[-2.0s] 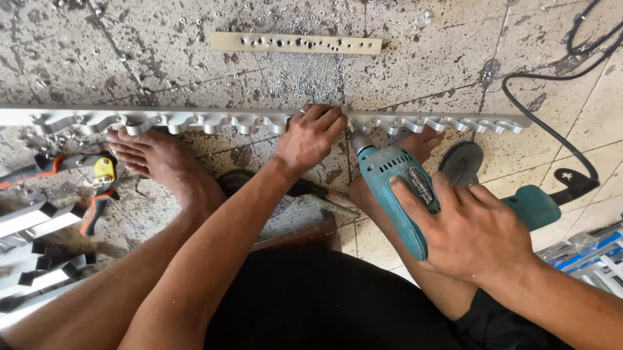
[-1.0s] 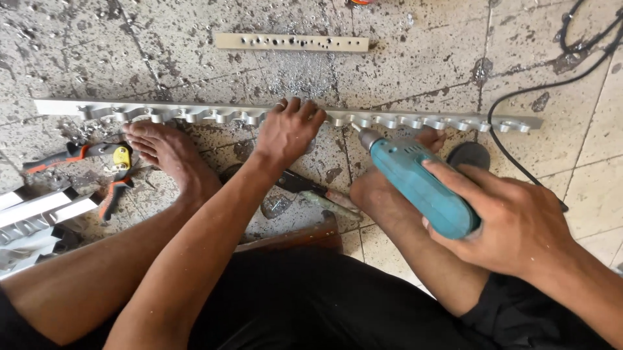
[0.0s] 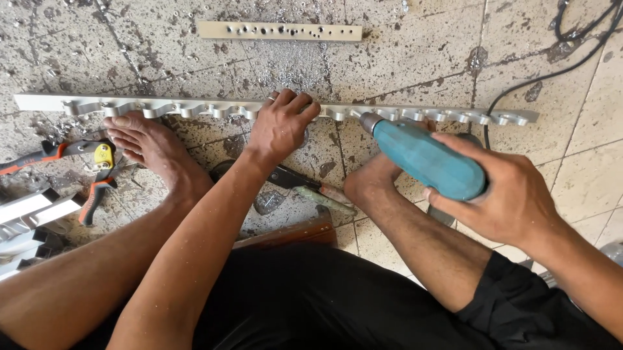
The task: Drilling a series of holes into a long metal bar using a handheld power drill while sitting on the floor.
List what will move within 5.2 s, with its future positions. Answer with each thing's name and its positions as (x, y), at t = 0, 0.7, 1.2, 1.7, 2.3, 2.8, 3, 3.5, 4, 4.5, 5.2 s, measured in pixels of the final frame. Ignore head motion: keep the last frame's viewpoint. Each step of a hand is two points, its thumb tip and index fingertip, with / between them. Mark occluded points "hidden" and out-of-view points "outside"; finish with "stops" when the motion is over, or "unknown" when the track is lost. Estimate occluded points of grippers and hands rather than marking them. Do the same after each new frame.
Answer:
teal corded power drill: (426, 158) (416, 168) (422, 163) (416, 176) (493, 123) (511, 46) (512, 30) (507, 35) (518, 97) (424, 171) (458, 125)
long aluminium bar with wavy loops: (277, 110) (276, 110) (275, 109) (290, 107) (295, 110) (294, 110) (293, 109) (291, 109) (293, 111) (294, 114) (289, 116)
left hand: (296, 114)/(313, 109) (297, 116)/(314, 109) (296, 116)/(313, 109) (306, 110)/(319, 107) (326, 119)/(343, 111) (328, 127)/(343, 112) (331, 129)/(346, 111) (333, 120)/(343, 113) (331, 128)/(339, 113) (331, 115)/(341, 110) (271, 60)/(264, 18)
right hand: (437, 198)/(446, 134) (430, 206)/(433, 145) (436, 203)/(444, 143) (431, 217)/(428, 154) (496, 161)/(521, 97) (521, 76)/(547, 4) (522, 66)/outside (518, 67)/outside (540, 139)/(544, 62) (438, 210)/(444, 149) (462, 170)/(483, 99)

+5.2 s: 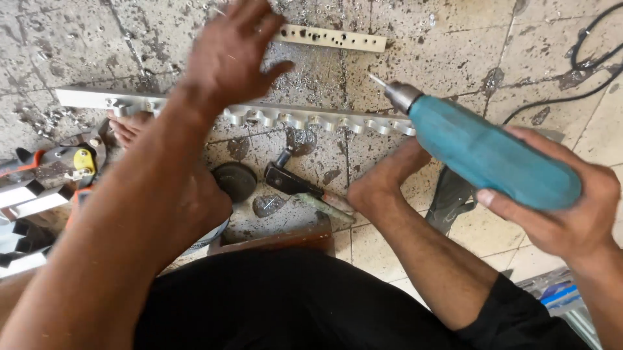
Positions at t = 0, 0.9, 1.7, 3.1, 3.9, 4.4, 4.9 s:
teal corded power drill: (489, 153) (421, 84) (401, 70) (426, 77) (404, 71) stops
short beige strip with drilled holes: (304, 35) (305, 35) (295, 43) (303, 46) stops
left hand: (293, 65)/(289, 20) (263, 31)/(250, 25) (255, 24)/(250, 28) (266, 32)/(253, 30) (259, 26)/(252, 29) (271, 38)/(258, 29) (274, 35)/(255, 32)
right hand: (489, 197)/(518, 129) (433, 132)/(440, 53) (434, 80)/(418, 61) (451, 108)/(434, 70) (434, 77)/(405, 64) (440, 62)/(403, 66) (440, 62)/(404, 61)

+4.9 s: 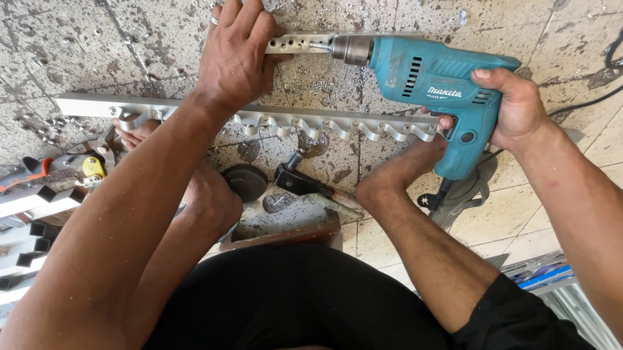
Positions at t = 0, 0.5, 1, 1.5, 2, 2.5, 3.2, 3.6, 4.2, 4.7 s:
teal corded power drill: (442, 80) (444, 80) (457, 80) (499, 111) (504, 137) (465, 100) (445, 94) (454, 93) (440, 90) (443, 93)
left hand: (296, 36)/(275, 32) (295, 39)/(276, 35) (296, 36)/(276, 33) (291, 41)/(273, 34) (287, 45)/(273, 39) (290, 45)/(278, 37) (293, 42)/(280, 37) (289, 43)/(276, 34) (288, 41)/(277, 40) (282, 40)/(278, 40)
right hand: (480, 79)/(437, 68) (481, 82)/(437, 64) (496, 79)/(453, 66) (548, 123)/(498, 89) (542, 170)/(519, 123) (508, 122)/(501, 97) (477, 114)/(462, 81) (491, 109)/(453, 81) (476, 106)/(449, 74) (479, 105)/(451, 77)

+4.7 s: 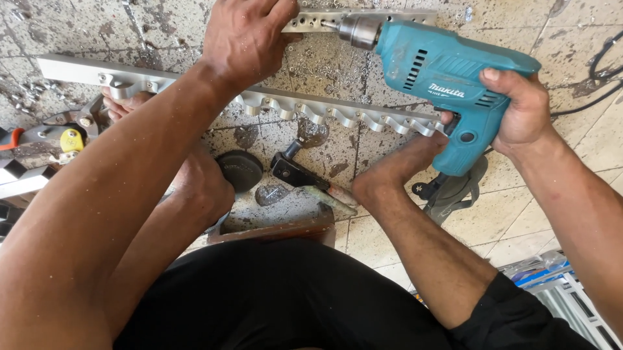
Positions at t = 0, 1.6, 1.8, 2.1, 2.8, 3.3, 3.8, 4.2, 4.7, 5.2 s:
teal corded power drill: (450, 71) (538, 141) (539, 205) (448, 217) (466, 207) (467, 209) (461, 204) (459, 203) (442, 205) (441, 204)
long aluminium bar with wavy loops: (311, 107) (311, 107) (311, 107) (312, 105) (320, 111) (325, 114) (320, 111) (320, 112) (317, 110) (316, 108)
short beige strip with drilled holes: (331, 21) (327, 18) (330, 19) (333, 21) (344, 26) stops
left hand: (290, 17)/(287, 14) (294, 30)/(290, 2) unknown
right hand: (487, 80)/(457, 57) (574, 150)/(528, 113) (458, 150)/(447, 141) (470, 253)/(476, 198) (480, 245)/(490, 191) (480, 239)/(492, 191) (472, 236)/(486, 188) (471, 236)/(484, 186) (447, 234)/(460, 184) (439, 227)/(436, 184)

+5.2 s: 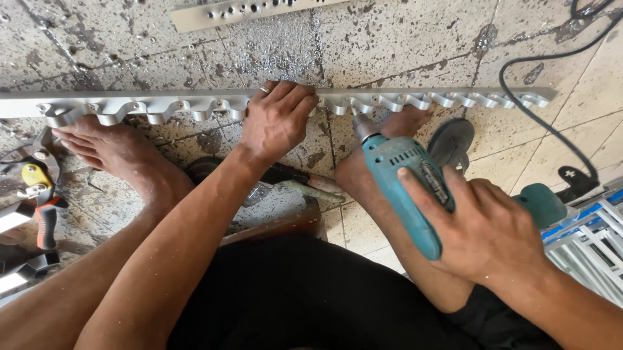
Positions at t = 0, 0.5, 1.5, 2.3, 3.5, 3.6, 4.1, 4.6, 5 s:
teal corded power drill: (414, 190) (404, 177) (400, 197) (384, 201) (382, 185) (390, 204) (415, 220) (415, 204) (408, 194)
long aluminium bar with wavy loops: (274, 101) (274, 103) (271, 105) (273, 105) (274, 104) (268, 110) (306, 103) (337, 103) (335, 105)
left hand: (308, 98)/(314, 99) (305, 103)/(314, 103) (307, 104)/(314, 101) (308, 104)/(315, 101) (306, 109)/(312, 106) (301, 107)/(307, 105) (240, 113)/(252, 95) (305, 107)/(312, 96) (316, 108)/(324, 100)
right hand: (416, 213)/(406, 169) (409, 212)/(403, 160) (421, 232)/(409, 175) (384, 235)/(377, 182) (387, 223)/(384, 168) (406, 242)/(399, 174) (441, 252)/(426, 197) (430, 233)/(427, 180) (413, 229)/(418, 169)

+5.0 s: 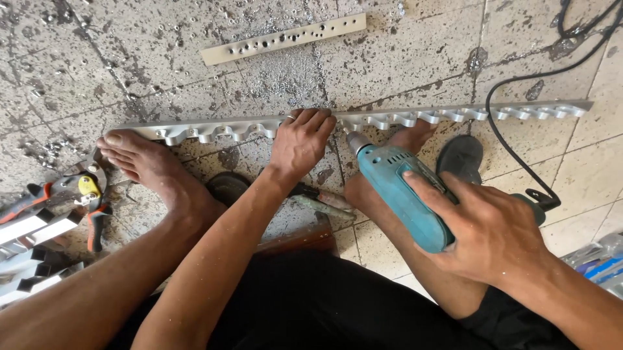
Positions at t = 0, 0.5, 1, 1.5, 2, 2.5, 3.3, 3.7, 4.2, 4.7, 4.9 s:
teal corded power drill: (407, 194) (404, 192) (402, 192) (399, 191) (389, 193) (391, 195) (391, 191) (385, 185) (408, 217) (404, 203) (403, 191)
long aluminium bar with wavy loops: (343, 121) (342, 120) (342, 122) (341, 122) (341, 119) (339, 118) (342, 115) (341, 119) (330, 113) (334, 118) (334, 120)
left hand: (326, 124)/(332, 116) (325, 125)/(333, 117) (326, 126)/(332, 119) (326, 127)/(333, 118) (329, 128)/(336, 116) (328, 126)/(336, 115) (326, 125)/(334, 115) (325, 126)/(333, 115) (308, 130)/(315, 110) (313, 125)/(308, 120) (306, 121)/(307, 119)
right hand: (415, 230)/(413, 169) (420, 226)/(411, 170) (421, 231)/(412, 169) (406, 225)/(400, 172) (400, 237)/(385, 174) (400, 230)/(386, 176) (413, 215)/(386, 175) (401, 218)/(383, 172) (433, 269)/(413, 194) (423, 244)/(417, 180) (415, 228)/(416, 165)

